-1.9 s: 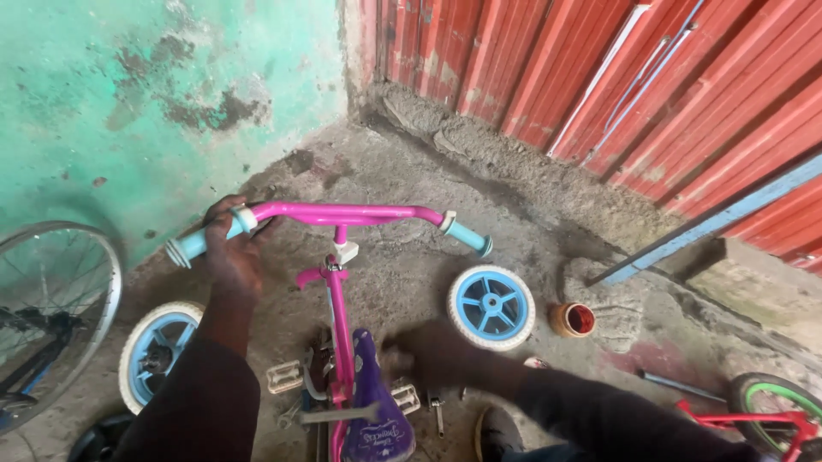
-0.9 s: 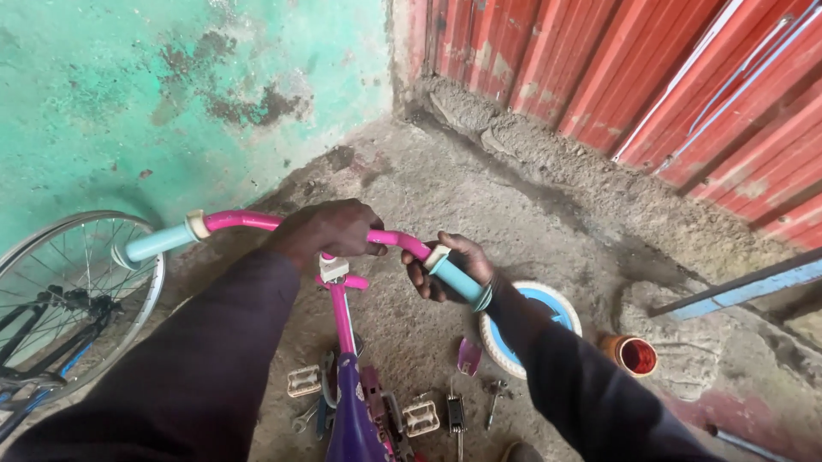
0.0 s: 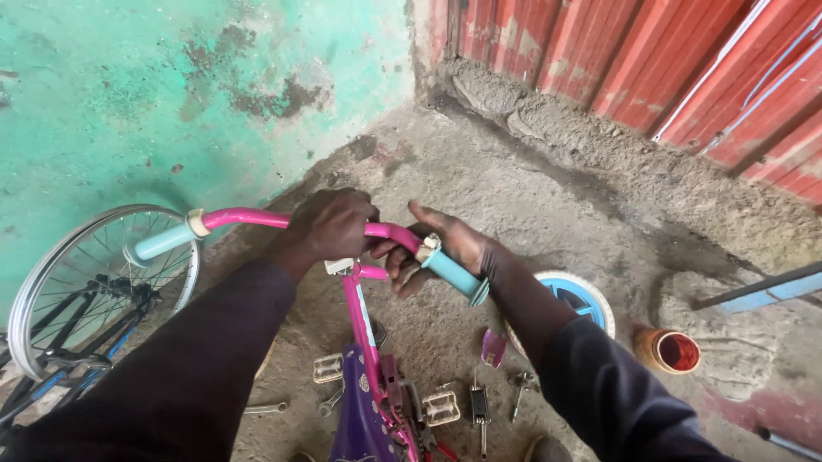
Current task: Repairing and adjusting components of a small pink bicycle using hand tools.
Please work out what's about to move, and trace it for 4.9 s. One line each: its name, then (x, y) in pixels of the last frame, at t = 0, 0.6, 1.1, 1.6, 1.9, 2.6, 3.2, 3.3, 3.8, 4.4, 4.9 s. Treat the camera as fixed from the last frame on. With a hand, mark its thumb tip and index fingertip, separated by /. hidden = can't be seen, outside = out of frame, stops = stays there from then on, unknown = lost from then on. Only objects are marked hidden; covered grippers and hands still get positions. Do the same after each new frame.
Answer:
small pink bicycle: (355, 295) (361, 292) (365, 295) (373, 297) (368, 296) (369, 295) (345, 306) (339, 312) (334, 312) (397, 301) (401, 299)
light blue handlebar grip: (456, 275) (441, 307) (443, 313) (445, 322) (444, 313) (439, 317) (398, 348) (395, 347) (382, 341) (547, 291) (557, 246)
white plastic handlebar clamp: (428, 248) hidden hidden hidden hidden hidden hidden hidden hidden (533, 269) (543, 224)
left hand: (372, 239)/(368, 231) (375, 249)/(372, 239) (376, 243)/(379, 235) (380, 245)/(384, 239) (376, 247)/(380, 236) (379, 245)/(387, 239) (343, 255)/(344, 247) (337, 260)/(338, 250) (339, 265)/(342, 255) (474, 235)/(456, 216) (472, 218)/(450, 205)
right hand: (411, 205)/(378, 250) (396, 265)/(390, 261) (395, 273)/(395, 271) (399, 278)/(393, 279) (398, 274)/(399, 276) (405, 274)/(405, 281) (359, 280)/(360, 278) (348, 280)/(360, 275) (347, 290)/(342, 298) (544, 258)/(542, 265) (579, 299)/(590, 298)

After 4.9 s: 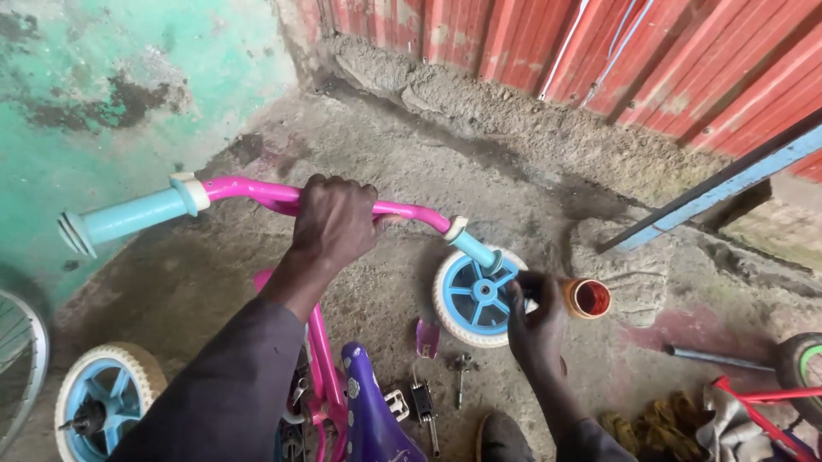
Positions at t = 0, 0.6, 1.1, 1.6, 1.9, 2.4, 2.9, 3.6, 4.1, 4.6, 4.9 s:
small pink bicycle: (317, 327) (314, 308) (328, 314) (322, 309) (324, 306) (308, 308) (297, 299) (285, 303) (264, 303) (248, 318) (242, 344)
claw hammer: hidden hidden hidden hidden hidden hidden hidden hidden hidden (562, 237) (534, 197)
tan and grey cloth bag: (726, 430) (726, 430) (726, 430) (726, 430) (679, 410) (601, 388) (692, 353) (689, 343) stops
left hand: (382, 218)/(355, 207) (373, 206)/(344, 192) (402, 203)/(352, 190) (385, 205)/(336, 202) (365, 202)/(329, 199) (331, 214)/(312, 210) (322, 201)/(280, 197) (300, 226)/(233, 203) (298, 223)/(245, 194) (305, 230)/(254, 185) (298, 228)/(252, 202)
right hand: (509, 284)/(518, 279) (463, 251)/(476, 218) (564, 376)/(561, 371) outside (632, 443)/outside (559, 419)/(563, 413) (683, 405)/(693, 415) (516, 303)/(507, 304) (490, 313)/(493, 316) (543, 269)/(546, 282) (505, 247)/(499, 265)

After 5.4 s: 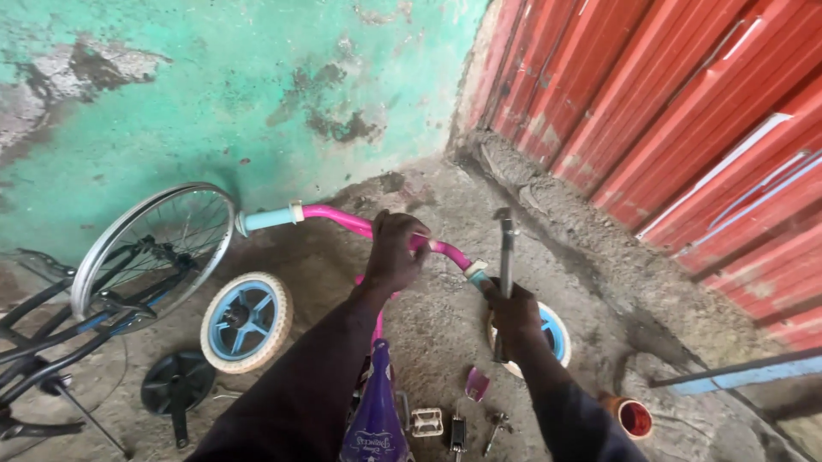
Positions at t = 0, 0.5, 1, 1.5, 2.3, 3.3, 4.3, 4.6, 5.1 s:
small pink bicycle: (379, 323) (375, 259) (394, 304) (414, 282) (397, 296) (426, 294) (422, 289) stops
light blue handlebar grip: (484, 282) (470, 323) (531, 326) (543, 314) (515, 324) (553, 230) stops
claw hammer: (506, 263) (485, 315) (547, 314) (566, 318) (521, 333) (529, 362) (618, 447) (619, 412) (619, 412)
left hand: (424, 244)/(424, 230) (337, 242)/(361, 263) (397, 300)/(386, 319) (422, 290)/(409, 305) (478, 183)/(476, 190) (438, 345)/(433, 342) (462, 346)/(449, 342) (448, 348)/(437, 341) (440, 359)/(438, 350)
right hand: (487, 286)/(491, 286) (469, 326)/(473, 339) (524, 332)/(525, 342) (543, 325)/(543, 329) (503, 347)/(507, 352) (516, 385)/(507, 388) (585, 459)/outside (528, 314)/(512, 317) (513, 286)/(511, 291)

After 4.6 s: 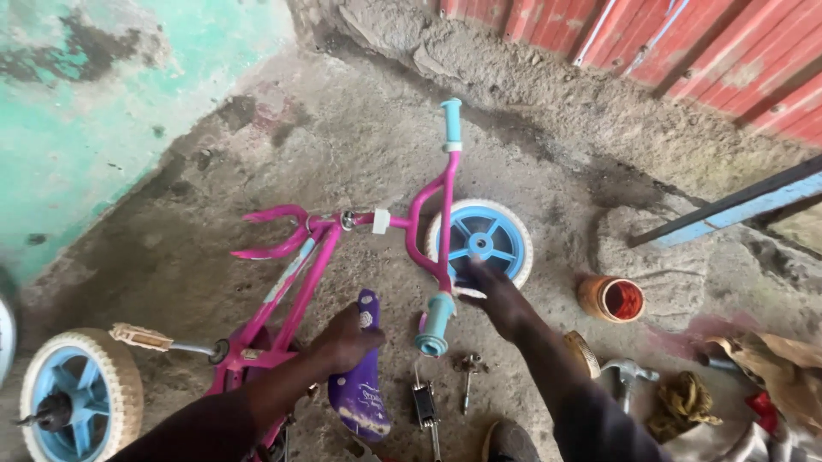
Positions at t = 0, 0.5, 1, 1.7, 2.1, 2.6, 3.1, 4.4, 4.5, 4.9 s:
small pink bicycle: (321, 263) (321, 273) (318, 291) (375, 249) (357, 241) (366, 244) (405, 238) (326, 264) (319, 268) (309, 282)
light blue handlebar grip: (452, 122) (452, 122) (452, 122) (452, 122) (452, 122) (452, 122) (534, 251) (506, 187) stops
claw hammer: (627, 385) (627, 385) (627, 385) (627, 385) (627, 385) (627, 385) (627, 385) (689, 436) (725, 423) (545, 321)
small blue wheel with white tire: (480, 246) (480, 246) (480, 246) (480, 246) (482, 253) (547, 243) (542, 249) stops
left hand: (384, 344)/(371, 334) (373, 369)/(368, 356) (177, 229)/(269, 131) (428, 312)/(425, 292) (353, 284)/(352, 271) (383, 283)/(384, 275) (408, 270)/(395, 252) (393, 346)/(389, 358) (394, 352)/(389, 360) (411, 353)/(410, 359)
right hand: (478, 259)/(461, 265) (448, 223)/(448, 230) (437, 246)/(449, 248) (488, 330)/(497, 293) (489, 307)/(499, 270) (542, 276)/(535, 270) (499, 270)/(513, 242) (711, 405)/(686, 412) (757, 360)/(728, 360) (537, 344)/(542, 318)

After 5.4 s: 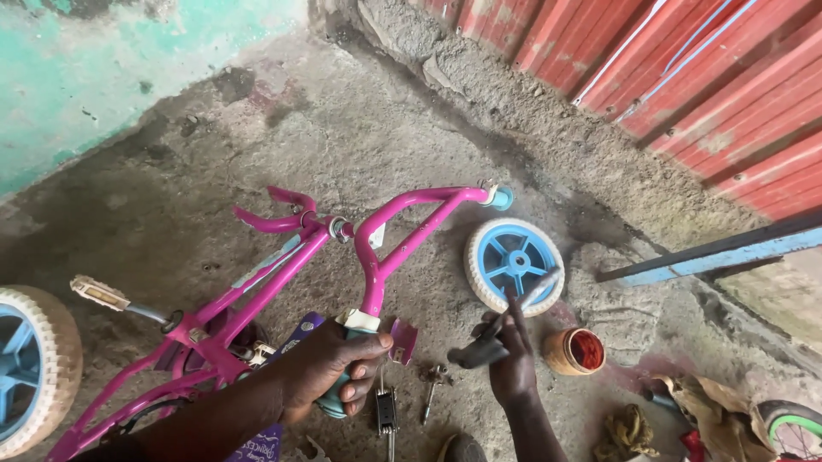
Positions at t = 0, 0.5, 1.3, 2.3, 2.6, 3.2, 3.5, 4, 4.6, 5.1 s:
claw hammer: (505, 318) (504, 335) (533, 122) (529, 151) (520, 178) (557, 106) (491, 190) (511, 169) (546, 132) (636, 44)
left hand: (387, 343)/(379, 351) (387, 349)/(384, 349) (383, 359)/(378, 367) (384, 357)/(373, 369) (382, 354)/(368, 370) (385, 366)/(379, 369) (376, 360)/(368, 361) (375, 360)/(361, 366) (376, 366)/(362, 376) (376, 367)/(364, 375)
right hand: (511, 319)/(509, 294) (565, 351)/(484, 320) (563, 221)/(566, 173) (551, 204)/(549, 166) (543, 207)/(540, 189) (569, 176)/(576, 149) (519, 239)/(516, 208) (549, 223)/(539, 210) (567, 212)/(562, 187) (600, 122)/(600, 89)

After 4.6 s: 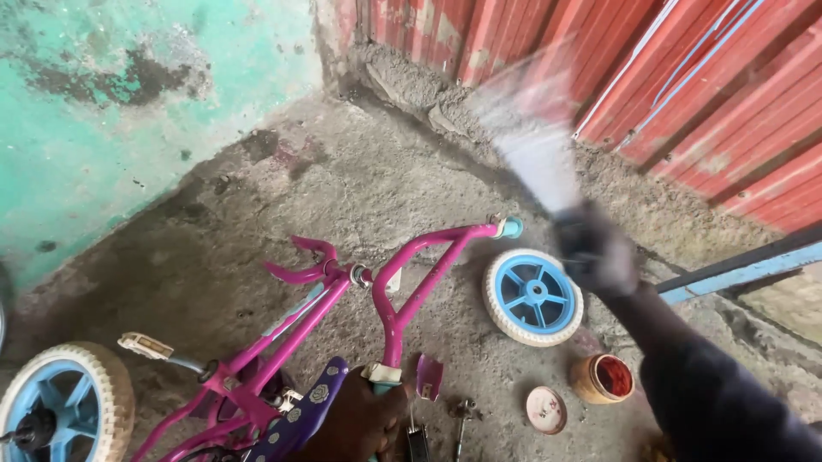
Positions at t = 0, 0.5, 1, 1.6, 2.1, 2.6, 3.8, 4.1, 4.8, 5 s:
small pink bicycle: (320, 305) (324, 305) (325, 312) (332, 301) (333, 300) (317, 292) (283, 276) (277, 273) (357, 300) (364, 304)
white plastic handlebar clamp: (498, 226) (498, 226) (498, 226) (498, 226) (498, 226) (515, 229) (564, 388) (572, 413) (569, 400) (569, 400)
claw hammer: (546, 167) (606, 94) (522, 190) (500, 391) (503, 400) (497, 402) (497, 402) (497, 402) (491, 387) (493, 389)
left hand: (413, 394)/(400, 405) (413, 396)/(402, 405) (414, 404)/(398, 424) (413, 402)/(402, 400) (405, 395)/(396, 397) (358, 373)/(352, 372) unknown
right hand: (577, 234)/(570, 212) (592, 153)/(589, 126) (564, 244)/(558, 218) (503, 433)/(518, 423) (502, 415)/(520, 397) (506, 215)/(496, 235) (513, 426)/(519, 421) (511, 426)/(526, 415) (488, 439)/(506, 424) (490, 439)/(506, 427)

